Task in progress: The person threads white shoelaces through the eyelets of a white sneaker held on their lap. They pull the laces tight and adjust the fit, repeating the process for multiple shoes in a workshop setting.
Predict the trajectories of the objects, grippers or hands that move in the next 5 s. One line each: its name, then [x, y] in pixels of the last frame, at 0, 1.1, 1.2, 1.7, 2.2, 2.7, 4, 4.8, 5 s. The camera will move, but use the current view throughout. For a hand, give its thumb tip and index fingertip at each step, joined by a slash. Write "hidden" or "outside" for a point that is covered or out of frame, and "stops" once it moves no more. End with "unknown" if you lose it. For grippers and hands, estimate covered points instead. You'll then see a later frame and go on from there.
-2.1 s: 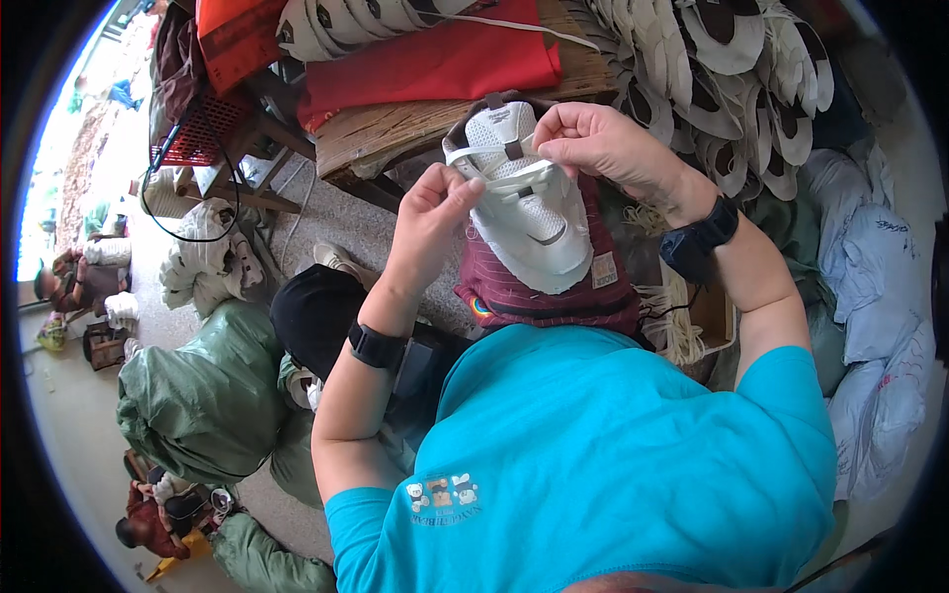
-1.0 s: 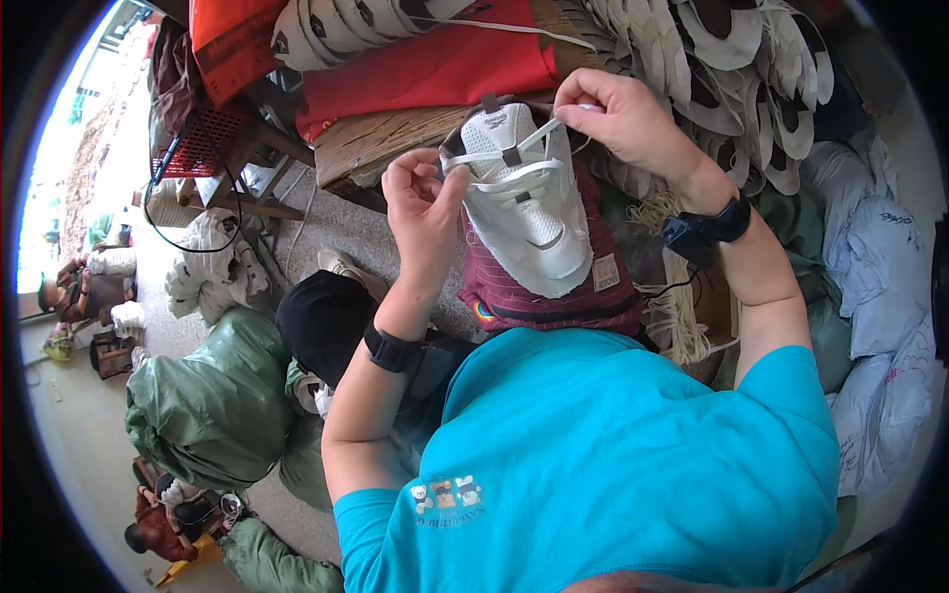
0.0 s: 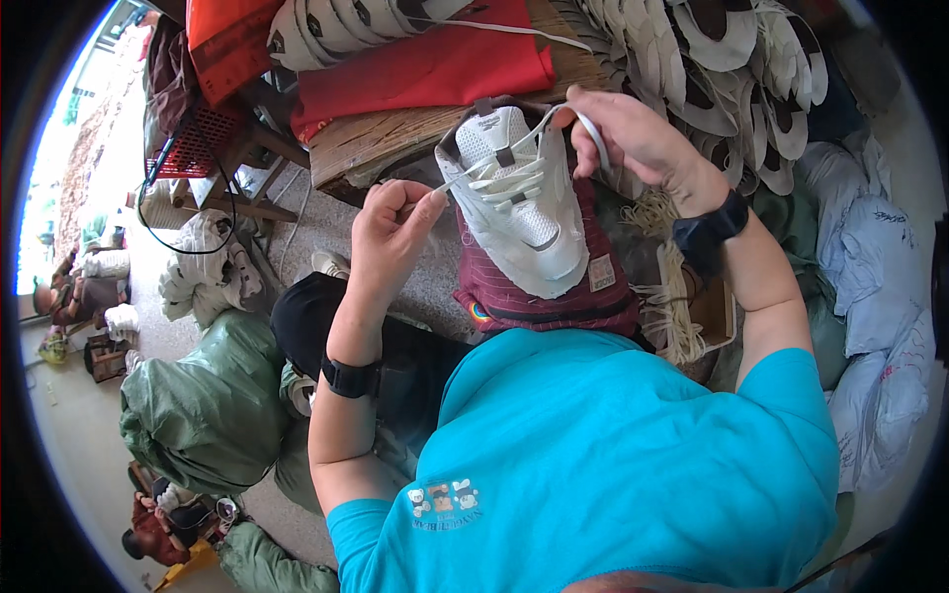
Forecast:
left hand: [435, 200]/[432, 201] [481, 186]/[464, 188] [477, 187]/[461, 189] [477, 195]/[466, 191] [412, 175]/[412, 164] [467, 187]/[475, 199] [373, 195]/[397, 187] [331, 206]/[337, 186] [286, 227]/[292, 211]
right hand: [575, 92]/[559, 127] [595, 127]/[591, 119] [593, 124]/[590, 117] [546, 128]/[544, 172] [546, 138]/[554, 133] [529, 156]/[536, 149] [677, 125]/[666, 119] [563, 145]/[560, 146] [562, 147]/[560, 138]

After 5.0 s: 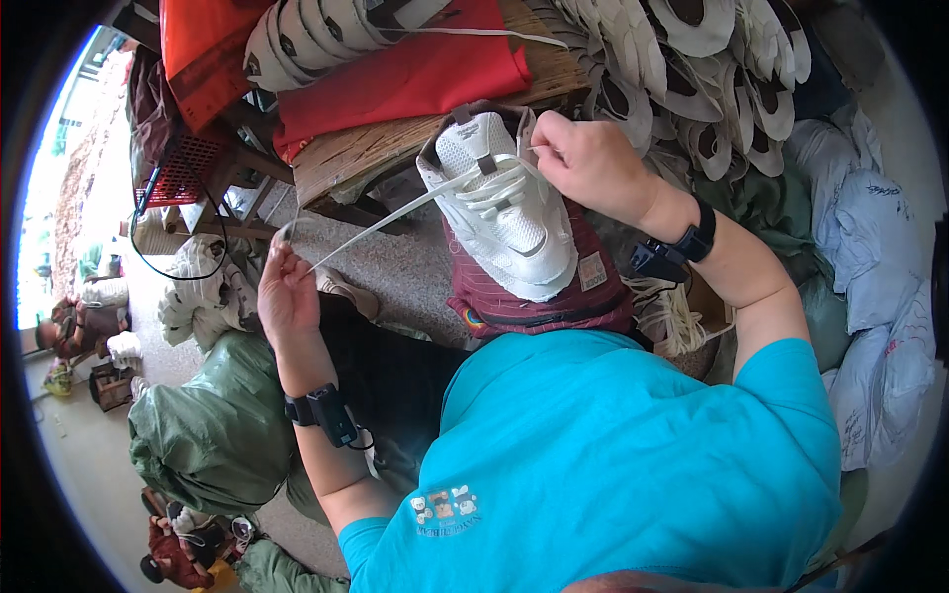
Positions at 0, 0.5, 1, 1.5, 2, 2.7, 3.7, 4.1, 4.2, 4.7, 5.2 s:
white sneaker upper: [504, 205] [503, 204] [505, 205] [505, 206] [505, 206] [498, 208] [498, 225] [489, 209] [491, 209] [499, 214] [503, 205]
white shoelace: [492, 185] [492, 183] [497, 183] [497, 185] [495, 184] [488, 185] [450, 197] [481, 186] [484, 185] [490, 190] [492, 179]
left hand: [276, 247]/[281, 231] [312, 225]/[324, 209] [442, 197]/[449, 206] [447, 189]/[438, 184] [452, 181]/[442, 172] [460, 101]/[469, 95] [336, 158]/[363, 140] [342, 158]/[371, 141] [349, 145]/[380, 127] [364, 153]/[398, 129] [337, 176]/[362, 159]
right hand: [543, 148]/[540, 140] [534, 149]/[522, 129] [527, 148]/[543, 134] [513, 134]/[519, 135] [517, 145]/[523, 139] [465, 90]/[461, 91] [469, 172]/[469, 168] [519, 124]/[520, 121] [508, 127]/[504, 121] [459, 184]/[467, 162] [537, 57]/[538, 51]

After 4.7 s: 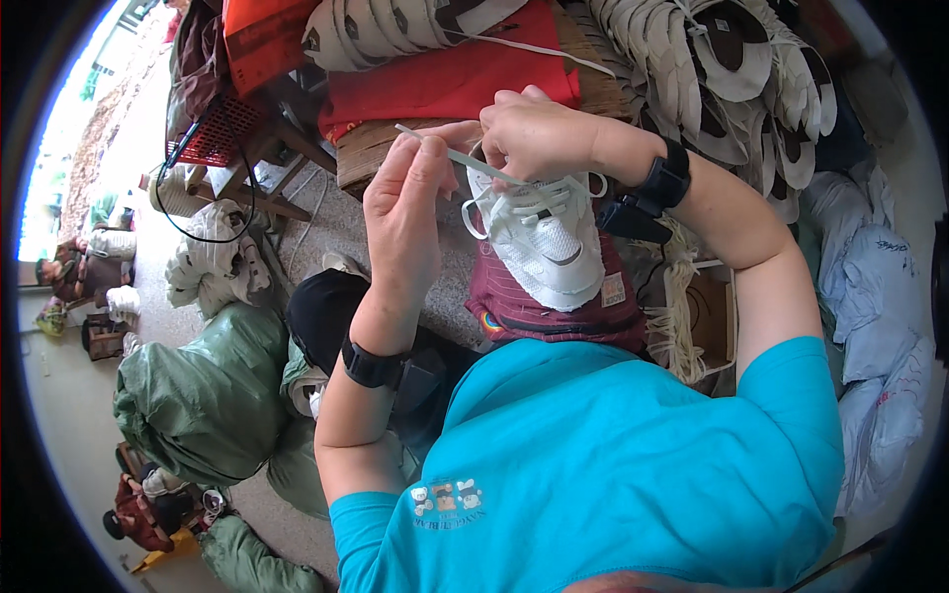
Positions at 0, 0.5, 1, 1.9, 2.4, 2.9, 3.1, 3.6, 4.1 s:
white shoelace: [534, 199] [536, 188] [536, 187] [533, 185] [532, 186] [540, 188] [551, 189] [545, 186] [556, 182]
left hand: [429, 141]/[462, 125] [387, 162]/[413, 150] [360, 180]/[380, 170] [466, 190]/[472, 204] [469, 184]/[461, 207] [495, 176]/[488, 185] [501, 185]/[489, 191] [494, 179]/[490, 156] [506, 168]/[502, 167]
right hand: [502, 189]/[511, 170] [593, 82]/[595, 76] [623, 65]/[610, 58] [593, 152]/[588, 149] [581, 149]/[577, 132] [598, 154]/[581, 142] [600, 153]/[582, 142] [595, 147]/[583, 142] [572, 148]/[584, 145]

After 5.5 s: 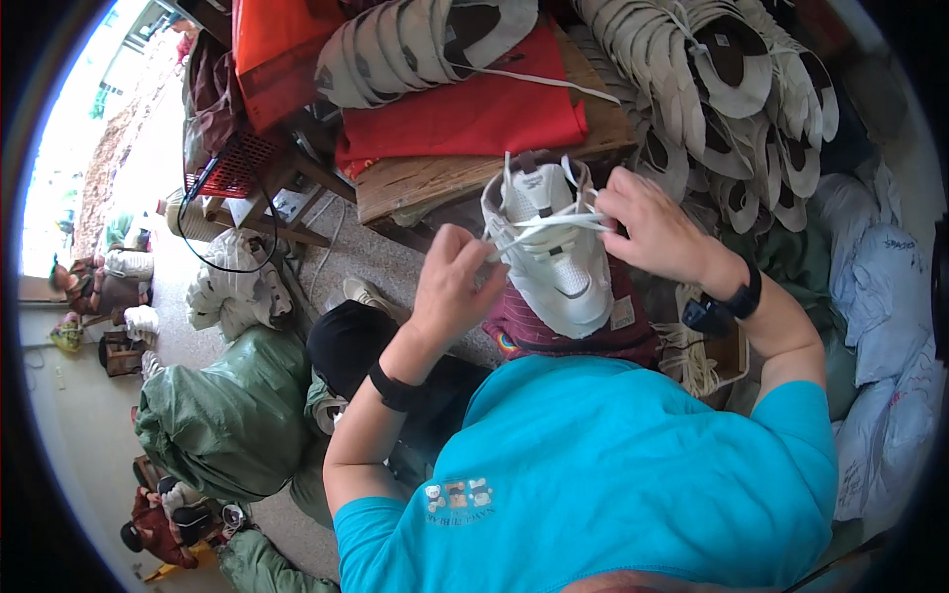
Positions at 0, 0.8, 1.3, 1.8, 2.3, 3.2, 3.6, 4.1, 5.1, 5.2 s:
white sneaker upper: [553, 248] [565, 247] [579, 283] [579, 292] [717, 119] [597, 80] [570, 44] [507, 26] [514, 23] [518, 21]
white shoelace: [546, 227] [566, 219] [584, 299] [573, 322] [633, 129] hidden hidden hidden hidden hidden
long white binding string: [549, 82] [549, 82] [549, 82] [549, 82] [549, 82] [549, 82] [549, 82] [549, 82] [562, 82] [597, 75]
left hand: [502, 271]/[494, 254] [495, 180]/[506, 164] [524, 231]/[522, 210] [526, 244]/[524, 200] [485, 116]/[482, 98] [508, 75]/[509, 85] [470, 103]/[467, 98] [468, 115]/[464, 92] [498, 89]/[500, 82] [499, 88]/[500, 81]
right hand: [608, 234]/[614, 218] [584, 146]/[563, 167] [576, 159]/[559, 190] [623, 141]/[542, 240] [863, 151]/[693, 46] [530, 91]/[529, 88] [512, 57]/[521, 52] [476, 71]/[467, 48] [608, 100]/[609, 105] [651, 76]/[654, 82]

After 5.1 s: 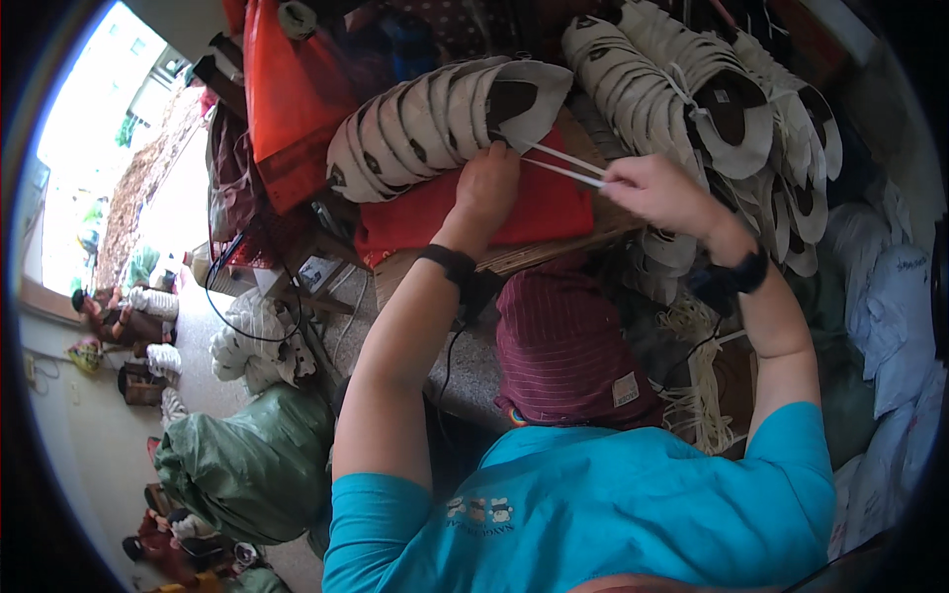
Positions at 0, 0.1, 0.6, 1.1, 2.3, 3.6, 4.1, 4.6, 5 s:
white sneaker upper: hidden hidden hidden [417, 457] [268, 466] [536, 312] [558, 347] [558, 350] [567, 350]
white sneaker upper: hidden hidden hidden [446, 466] [312, 469] [424, 379] hidden hidden hidden
long white binding string: [568, 165] [601, 156] [548, 174] hidden [565, 162] stops
left hand: [507, 173]/[509, 166] [508, 173]/[508, 165] [298, 369]/[300, 360] [416, 480]/[412, 479] [278, 490]/[277, 479] [399, 380]/[401, 391] [536, 320]/[492, 266] [536, 294]/[523, 276] [544, 303]/[514, 281]
right hand: [609, 190]/[612, 192] [652, 160]/[655, 164] [564, 228]/[562, 226] [503, 274]/[498, 270] [411, 400]/[386, 392] [593, 311]/[572, 291] [607, 342]/[602, 337] [551, 275]/[558, 237] [556, 284]/[557, 252]

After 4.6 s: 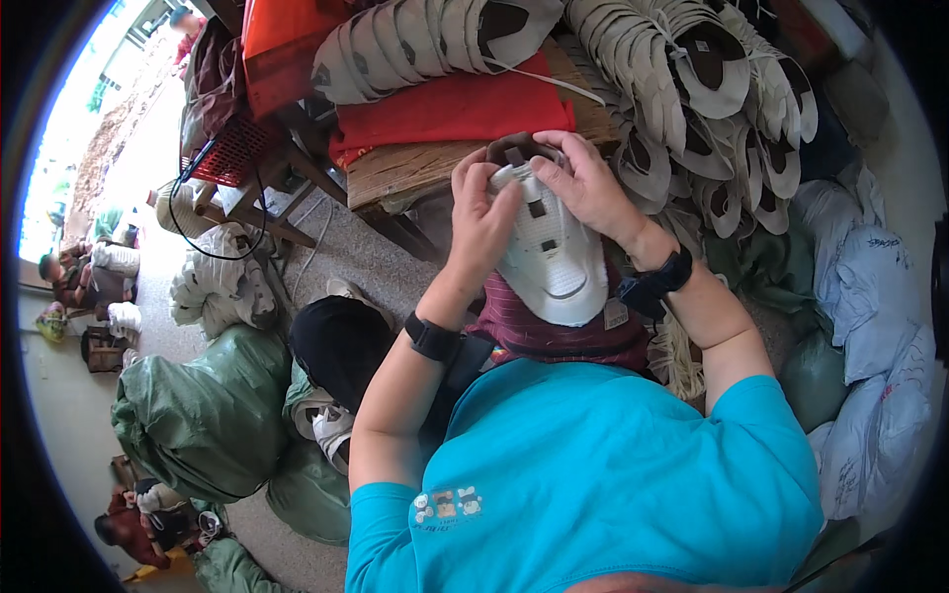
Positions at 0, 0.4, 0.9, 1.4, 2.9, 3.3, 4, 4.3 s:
white sneaker upper: [544, 234] [550, 245] [541, 238] [542, 232] [545, 232] [547, 232] [551, 216] [551, 216]
white shoelace: hidden hidden hidden hidden [671, 304] [673, 301] [603, 266] [598, 233]
left hand: [520, 185]/[507, 170] [526, 202]/[495, 182] [510, 205]/[470, 176] [512, 210]/[467, 176] [514, 219]/[474, 176] [516, 219]/[477, 177] [584, 286]/[589, 251] [524, 288]/[530, 291]
right hand: [537, 165]/[544, 136] [539, 184]/[540, 158] [597, 181]/[580, 178] [675, 299]/[676, 304] [671, 294]/[675, 299] [682, 296]/[679, 304] [632, 250]/[624, 254] [672, 184]/[669, 190]

